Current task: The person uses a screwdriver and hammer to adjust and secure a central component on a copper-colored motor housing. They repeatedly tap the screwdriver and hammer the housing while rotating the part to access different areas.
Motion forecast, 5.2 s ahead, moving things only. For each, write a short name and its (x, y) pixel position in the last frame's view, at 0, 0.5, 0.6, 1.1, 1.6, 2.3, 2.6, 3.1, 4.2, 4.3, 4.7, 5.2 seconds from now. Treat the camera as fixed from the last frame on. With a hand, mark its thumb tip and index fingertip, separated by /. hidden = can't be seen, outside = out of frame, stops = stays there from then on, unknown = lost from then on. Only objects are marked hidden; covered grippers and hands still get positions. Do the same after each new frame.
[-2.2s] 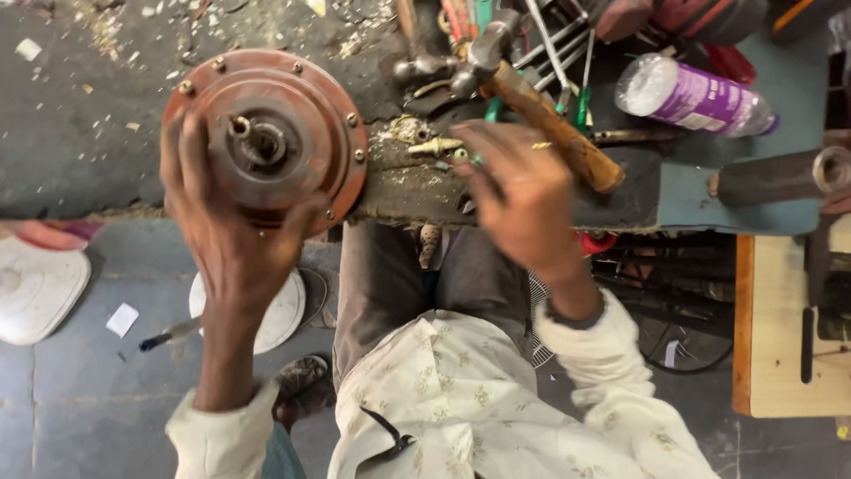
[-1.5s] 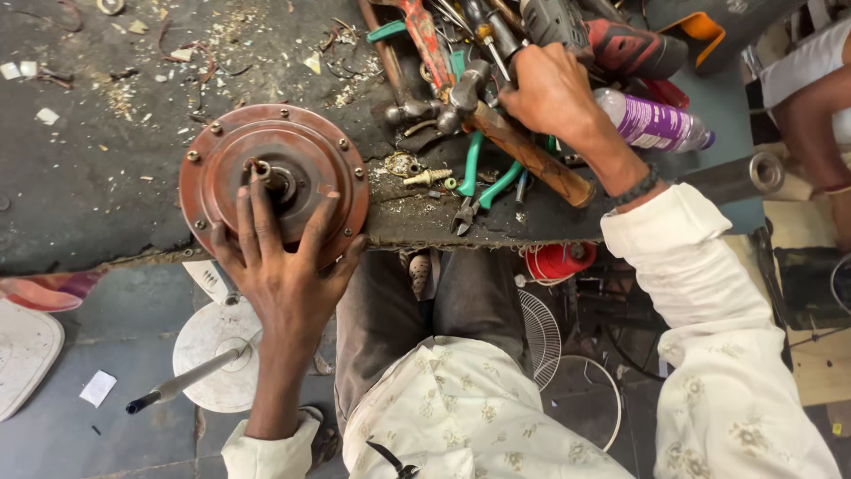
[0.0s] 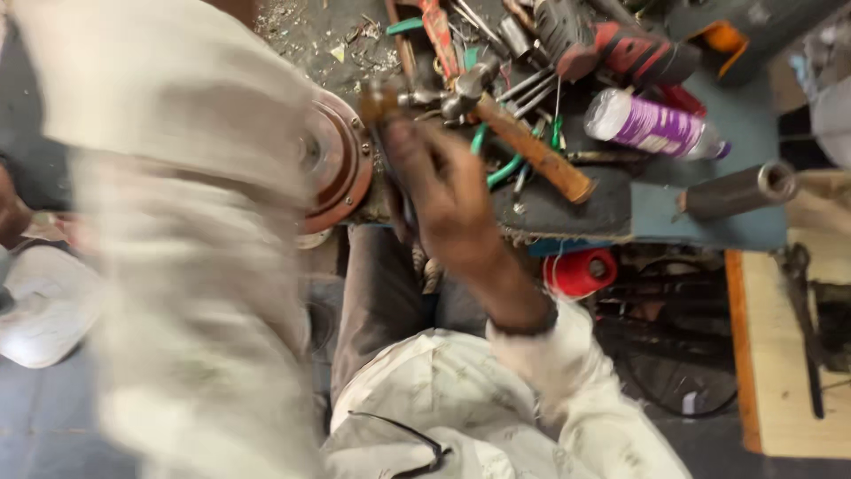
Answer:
copper-colored round motor housing: (326, 162) (326, 162) (326, 162) (326, 162) (293, 164) (253, 166) (285, 157) (284, 159) (304, 157) (304, 147) (300, 152) (298, 141)
screwdriver with black and amber handle: (396, 153) (527, 110) (527, 107) (518, 133) (502, 165) (444, 124) (369, 138) (356, 146) (374, 170) (366, 158) (277, 132) (377, 149)
right hand: (454, 43)/(422, 46) (509, 147)/(535, 93) (506, 148)/(532, 92) (505, 146)/(523, 93) (538, 208)/(531, 168) (548, 59)/(494, 62) (448, 50)/(409, 80) (429, 89)/(396, 25) (437, 159)/(448, 185) (429, 144)/(437, 173) (289, 7)/(311, 61) (430, 120)/(415, 147)

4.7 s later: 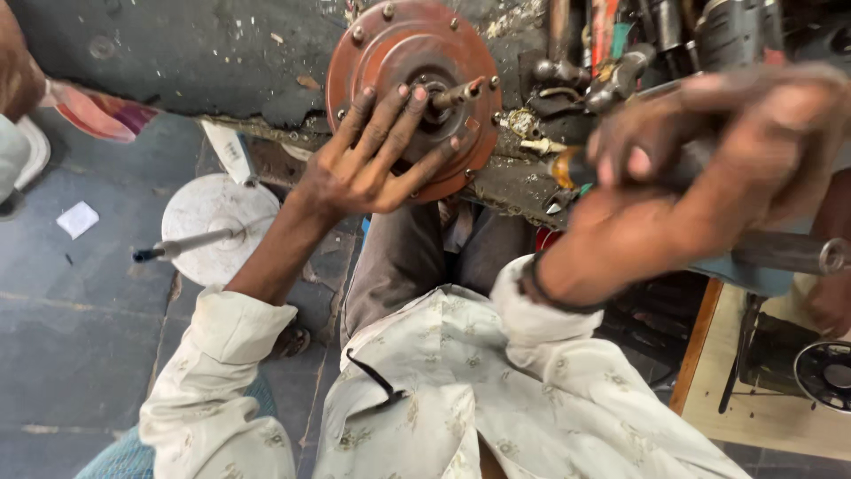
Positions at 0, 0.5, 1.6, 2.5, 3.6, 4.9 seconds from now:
copper-colored round motor housing: (414, 101) (411, 90) (410, 100) (404, 94) (410, 114) (437, 142)
screwdriver with black and amber handle: (588, 166) (566, 165) (573, 170) (573, 170) (554, 200) (666, 314)
left hand: (433, 159)/(458, 137) (423, 153)/(450, 139) (425, 168)/(445, 143) (426, 161)/(441, 136) (421, 167)/(448, 156) (430, 129)/(403, 68)
right hand: outside/(721, 107) (706, 188)/(622, 185) (654, 222)/(582, 219) (727, 324)/(624, 282) (738, 309)/(619, 287) (798, 356)/(779, 330)

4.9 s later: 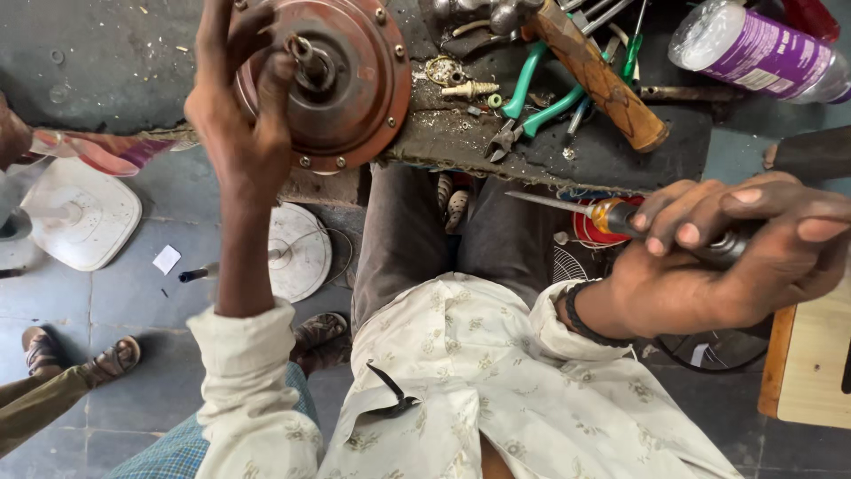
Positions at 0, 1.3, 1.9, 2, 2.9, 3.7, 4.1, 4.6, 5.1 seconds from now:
copper-colored round motor housing: (323, 77) (327, 65) (138, 288) (148, 315) (345, 71) (324, 69) (321, 69) (326, 59) (351, 76)
screwdriver with black and amber handle: (625, 218) (574, 249) (591, 253) (591, 255) (611, 215) (407, 122) (428, 46) (280, 110) (382, 130)
left hand: (304, 64)/(260, 6) (325, 11)/outside (293, 132)/(234, 83) (300, 122)/(241, 70) (366, 49)/outside (402, 155)/(389, 122) (415, 137)/(402, 99) (414, 149)/(397, 94) (380, 135)/(411, 114)
right hand: (799, 234)/(778, 207) (645, 215)/(616, 214) (659, 229)/(623, 224) (658, 233)/(622, 223) (838, 236)/(740, 212) (574, 13)/outside outside outside/(313, 64) (487, 132)/(479, 179)

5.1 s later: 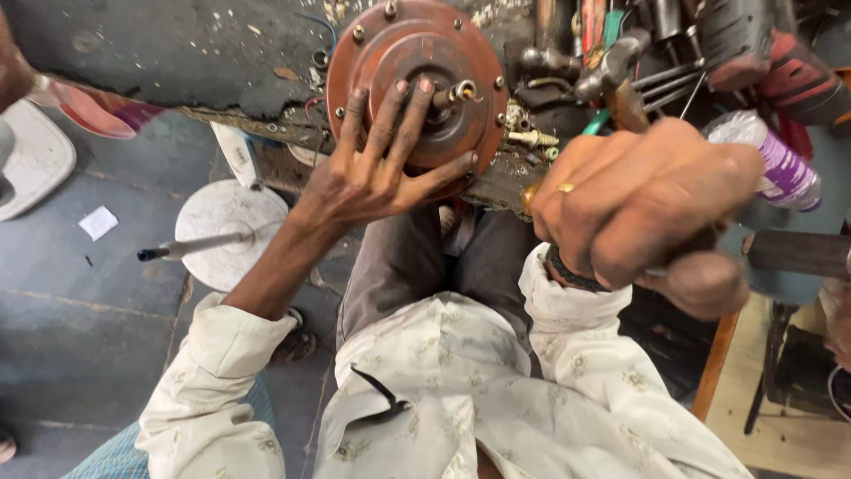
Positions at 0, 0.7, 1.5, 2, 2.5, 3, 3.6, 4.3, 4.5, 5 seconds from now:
copper-colored round motor housing: (416, 98) (415, 106) (412, 106) (405, 103) (413, 107) (413, 115) (418, 116) (416, 102) (417, 108) (409, 119)
screwdriver with black and amber handle: (537, 200) (571, 186) (576, 192) (545, 171) (573, 169) (560, 185) (560, 186) (559, 157) (554, 176) (526, 216)
left hand: (427, 160)/(472, 150) (435, 175)/(470, 155) (428, 169)/(467, 157) (430, 169)/(456, 147) (424, 165)/(461, 152) (432, 171)/(465, 157) (430, 168)/(462, 153) (427, 163)/(459, 149) (429, 158)/(457, 147) (430, 177)/(457, 167)
right hand: (702, 250)/(622, 264) (785, 292)/(665, 266) (820, 299)/(666, 269) (746, 282)/(635, 247) (779, 220)/(665, 179) outside/(662, 326) (664, 218)/(612, 222) (606, 225)/(632, 231) (616, 186)/(616, 217) (745, 334)/(637, 328)

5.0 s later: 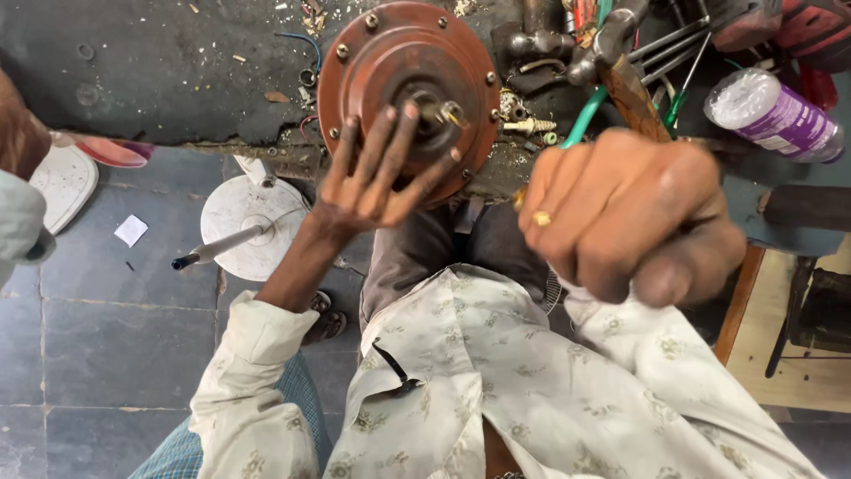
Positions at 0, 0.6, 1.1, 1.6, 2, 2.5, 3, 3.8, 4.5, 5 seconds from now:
copper-colored round motor housing: (408, 104) (412, 96) (409, 107) (408, 96) (403, 97) (421, 75) (415, 80) (418, 105) (416, 97) (418, 96)
screwdriver with black and amber handle: (524, 202) (561, 169) (536, 189) (550, 141) (687, 232) (716, 273) (703, 274) (695, 260) (591, 208) (504, 252)
left hand: (434, 160)/(460, 149) (426, 151)/(457, 137) (434, 161)/(457, 139) (421, 144)/(453, 127) (454, 163)/(428, 100) (478, 152)/(446, 79) (402, 57)/(409, 24) (435, 68)/(404, 49) (455, 88)/(423, 10) (459, 98)/(435, 11)
right hand: (733, 310)/(637, 303) (774, 194)/(670, 204) (703, 301)/(654, 289) (721, 139)/(644, 142) outside/(808, 274) outside/(805, 317) outside/(786, 306) outside/(798, 303) (794, 191)/(734, 183) (698, 383)/(610, 335)

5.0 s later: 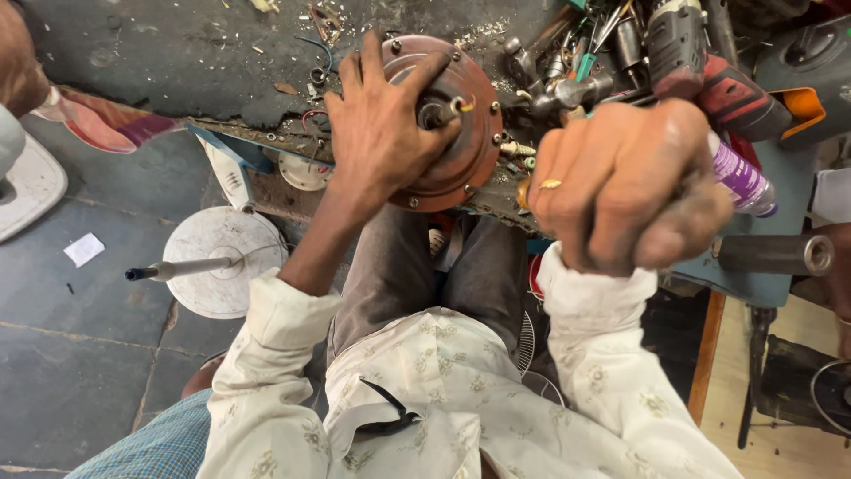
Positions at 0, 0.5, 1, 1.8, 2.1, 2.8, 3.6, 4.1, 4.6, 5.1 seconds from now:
copper-colored round motor housing: (419, 122) (419, 123) (425, 121) (425, 118) (418, 123) (421, 103) (426, 125) (424, 115) (426, 130) (428, 110)
screwdriver with black and amber handle: (527, 194) (535, 193) (544, 185) (571, 198) (553, 203) (567, 203) (549, 219) (571, 240) (572, 252) (579, 236)
left hand: (455, 128)/(441, 52) (456, 134)/(442, 58) (456, 129)/(450, 68) (455, 125)/(438, 50) (453, 127)/(433, 52) (450, 118)/(443, 58) (441, 149)/(443, 74) (432, 136)/(436, 58) (444, 139)/(439, 69) (444, 126)/(435, 59)
right hand: (717, 262)/(618, 284) (665, 216)/(583, 221) (689, 219)/(627, 243) (793, 220)/(670, 233) (665, 254)/(640, 237) (688, 226)/(674, 236) (688, 290)/(653, 299) (786, 326)/(694, 275) (717, 335)/(682, 340) (742, 284)/(706, 246)

